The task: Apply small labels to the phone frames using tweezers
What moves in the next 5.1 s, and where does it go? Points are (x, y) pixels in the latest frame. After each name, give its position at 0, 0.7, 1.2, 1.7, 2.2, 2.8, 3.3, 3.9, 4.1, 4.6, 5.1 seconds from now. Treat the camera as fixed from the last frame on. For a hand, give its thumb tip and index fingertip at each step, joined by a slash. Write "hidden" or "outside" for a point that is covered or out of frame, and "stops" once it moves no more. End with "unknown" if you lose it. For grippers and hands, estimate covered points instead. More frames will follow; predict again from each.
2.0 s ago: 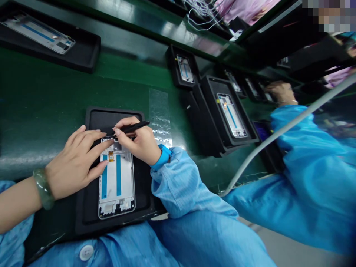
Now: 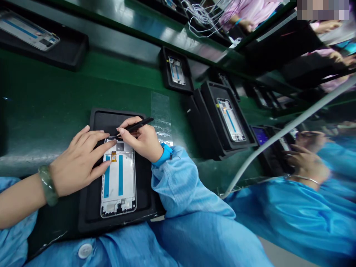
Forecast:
black tweezers: (133, 127) (132, 130) (131, 128) (134, 127) (133, 128) (133, 111) (156, 59) (172, 99) (179, 118) (207, 190) (179, 151)
black tray with phone frame: (118, 171) (118, 171) (118, 171) (118, 171) (118, 171) (120, 172) (100, 38) stops
black tray with phone frame: (176, 70) (176, 70) (176, 70) (176, 70) (176, 70) (176, 70) (167, 51) (170, 68) (161, 103) (121, 172) (121, 172)
right hand: (119, 130)/(120, 129) (119, 131)/(119, 131) (118, 131)/(118, 129) (122, 130)/(122, 128) (121, 131)/(119, 131) (134, 115)/(133, 110) (156, 67)/(160, 69) (173, 91)/(169, 87) (168, 137)/(160, 132) (199, 185)/(182, 179) (170, 146)/(172, 148)

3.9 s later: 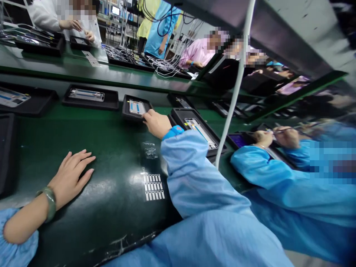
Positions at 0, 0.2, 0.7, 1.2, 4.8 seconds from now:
black tweezers: (146, 127) (153, 140) (180, 193) (160, 166) (142, 145)
black tray with phone frame: (137, 109) (132, 132) (111, 193) stops
left hand: (92, 171)/(95, 159) (88, 165)/(90, 149) (88, 164)/(87, 143) (151, 208)/(148, 190) unknown
right hand: (147, 121)/(144, 119) (146, 156)/(140, 153) (172, 189)/(161, 188) (151, 163)/(155, 165) (137, 143)/(140, 141)

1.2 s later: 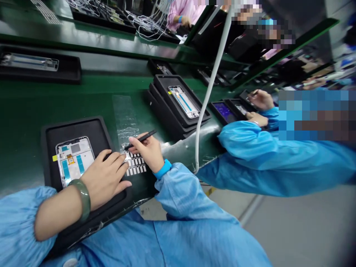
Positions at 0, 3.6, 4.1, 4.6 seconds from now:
black tweezers: (140, 139) (114, 117) (87, 125) (86, 130)
small label: hidden (97, 121) (62, 139) (62, 144)
right hand: (128, 137)/(135, 139) (105, 115)/(113, 114) (68, 126)/(82, 127) (67, 134)/(81, 134)

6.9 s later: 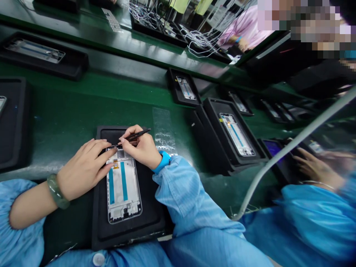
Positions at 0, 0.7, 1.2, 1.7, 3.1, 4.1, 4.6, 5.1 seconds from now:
black tweezers: (132, 137) (126, 144) (132, 138) (131, 140) (133, 143) (140, 142) (134, 145) (125, 138)
left hand: (112, 164)/(116, 150) (112, 164)/(116, 151) (117, 176)/(118, 149) (117, 176)/(117, 149) (116, 171)/(120, 149) stops
right hand: (121, 141)/(125, 138) (120, 143)/(120, 142) (121, 141)/(124, 139) (120, 143)/(123, 142) (121, 145)/(121, 143) (124, 145)/(125, 142) (120, 147)/(123, 145) (114, 141)/(116, 140)

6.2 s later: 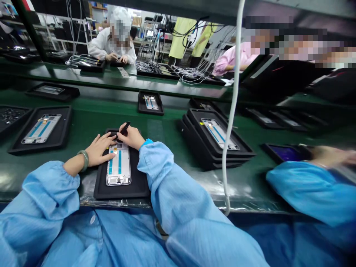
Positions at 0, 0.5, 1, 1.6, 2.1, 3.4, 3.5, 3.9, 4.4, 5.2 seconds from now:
black tweezers: (123, 130) (126, 129) (127, 130) (129, 129) (163, 112) (181, 135) (177, 138) (187, 143) (169, 170) (177, 154)
black tray with phone frame: (121, 164) (121, 164) (121, 164) (121, 164) (124, 163) (114, 92) stops
black tray with phone frame: (151, 103) (151, 103) (151, 103) (151, 103) (151, 103) (139, 99) (136, 103) (128, 138) (132, 145) (132, 145)
clear sheet of small labels: (154, 136) (154, 136) (154, 136) (154, 136) (154, 136) (154, 136) (154, 136) (154, 136) (154, 136) (155, 146)
left hand: (115, 154)/(116, 144) (115, 154)/(117, 143) (115, 154)/(119, 145) (115, 154)/(119, 146) (152, 164)/(144, 157) (137, 115)/(137, 110) (134, 118)/(134, 115) (114, 166)/(121, 172) (156, 173)/(160, 162) (163, 151)/(160, 155)
right hand: (117, 134)/(119, 133) (119, 132)/(121, 132) (120, 133)/(123, 133) (121, 130)/(125, 131) (160, 107)/(158, 112) (169, 134)/(173, 135) (169, 135)/(172, 139) (188, 137)/(178, 143) (163, 173)/(161, 165) (165, 151)/(163, 154)

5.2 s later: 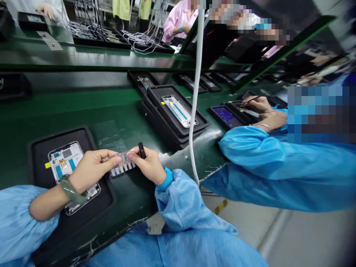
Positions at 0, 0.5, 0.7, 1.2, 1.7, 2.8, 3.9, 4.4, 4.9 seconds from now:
black tweezers: (142, 151) (143, 153) (147, 155) (161, 157) (154, 162) (88, 131) (72, 146) (72, 147) (76, 141)
black tray with phone frame: (71, 177) (71, 177) (71, 177) (71, 177) (71, 177) (65, 180) (67, 193) stops
small label: hidden hidden hidden hidden hidden (64, 145) (54, 163) (53, 163) hidden
left hand: (123, 157)/(122, 159) (122, 159)/(123, 158) (124, 161)/(125, 159) (132, 196)/(140, 176) (132, 200)/(139, 182) (65, 177)/(55, 149) (60, 191)/(58, 171) (59, 187)/(64, 167) (62, 186)/(64, 165)
right hand: (126, 153)/(127, 157) (129, 156)/(129, 158) (135, 158)/(132, 155) (154, 152)/(154, 155) (144, 158)/(147, 162) (74, 128)/(82, 133) (53, 152)/(64, 148) (54, 153)/(65, 149) (61, 146)/(67, 142)

